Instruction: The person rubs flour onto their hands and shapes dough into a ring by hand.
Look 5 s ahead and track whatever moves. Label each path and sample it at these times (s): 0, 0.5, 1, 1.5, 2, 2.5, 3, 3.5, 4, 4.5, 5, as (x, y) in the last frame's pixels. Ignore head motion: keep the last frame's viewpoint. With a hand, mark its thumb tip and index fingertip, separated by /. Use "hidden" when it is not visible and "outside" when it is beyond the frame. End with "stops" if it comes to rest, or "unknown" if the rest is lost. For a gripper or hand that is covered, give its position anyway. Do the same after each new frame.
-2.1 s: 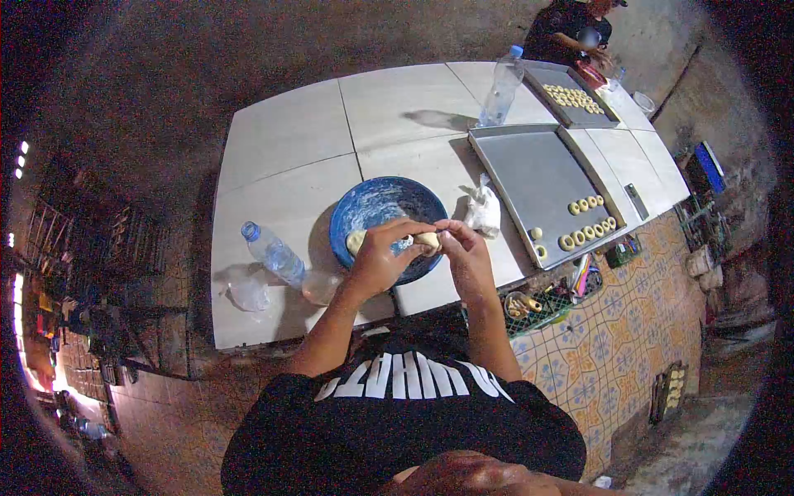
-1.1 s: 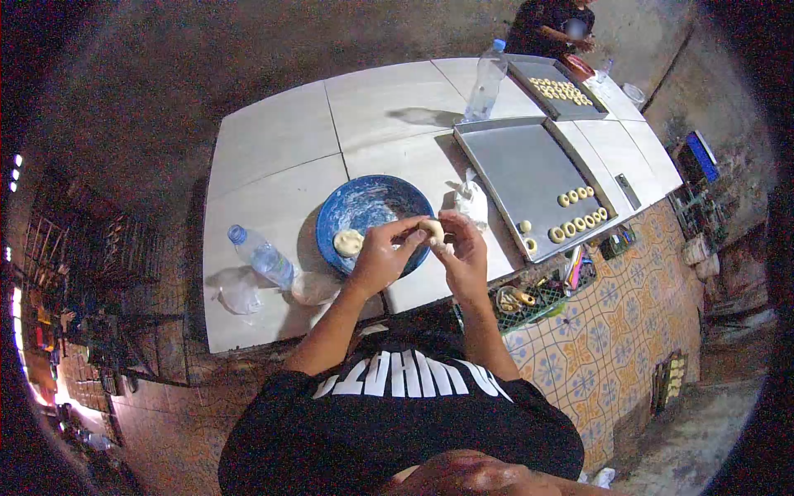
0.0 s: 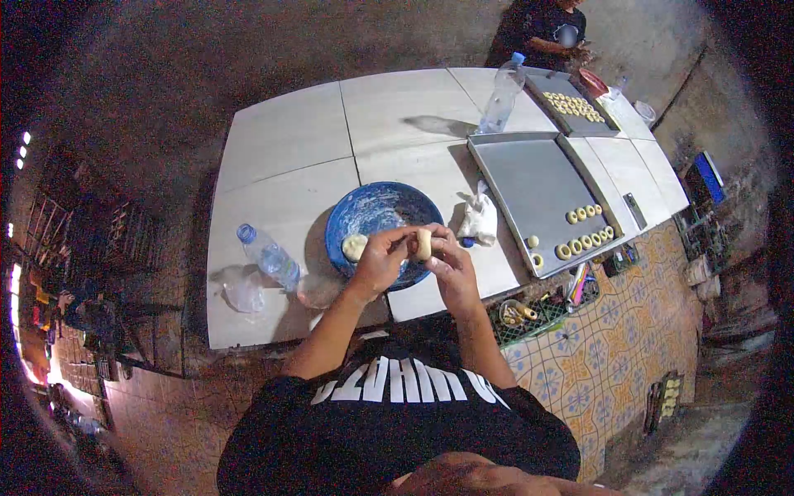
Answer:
small pale dough ring: (423, 244) (425, 232) (396, 254) (381, 239) (372, 242) (367, 248) (377, 237) (371, 253) (362, 226) (369, 221) (385, 231)
left hand: (413, 240)/(422, 232) (399, 230)/(418, 224) (371, 220)/(413, 220) (353, 215)/(388, 215) (360, 213)/(394, 217) (358, 217)/(385, 221) (362, 219)/(385, 223) (363, 219)/(385, 223) (351, 205)/(377, 206) (359, 206)/(382, 202) (379, 233)/(379, 217)
right hand: (428, 265)/(416, 246) (418, 265)/(416, 236) (393, 290)/(394, 261) (372, 286)/(380, 254) (376, 280)/(380, 245) (373, 288)/(374, 252) (370, 287)/(375, 246) (373, 287)/(375, 247) (365, 271)/(365, 227) (371, 259)/(375, 224) (386, 235)/(385, 225)

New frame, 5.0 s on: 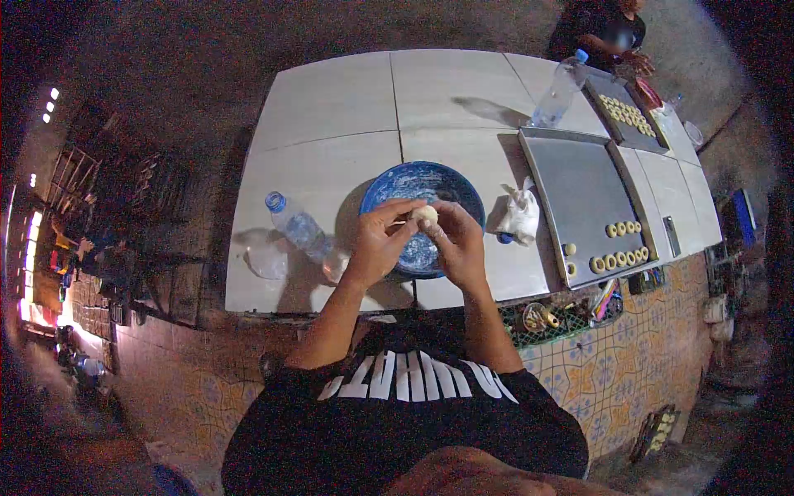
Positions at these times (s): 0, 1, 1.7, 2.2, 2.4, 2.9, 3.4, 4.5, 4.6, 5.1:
left hand: (419, 219)/(421, 202) (409, 219)/(411, 205) (420, 225)/(422, 214) (418, 230)/(425, 217) (414, 229)/(417, 218) (423, 234)/(429, 216) (425, 234)/(432, 216) (427, 223)/(429, 209) (428, 223)/(433, 206) (421, 227)/(424, 211)
right hand: (425, 223)/(426, 211) (429, 217)/(426, 207) (431, 227)/(432, 219) (428, 228)/(434, 208) (435, 227)/(440, 205) (426, 236)/(433, 208) (432, 233)/(435, 204) (441, 225)/(443, 201) (439, 228)/(443, 202) (425, 241)/(427, 221)

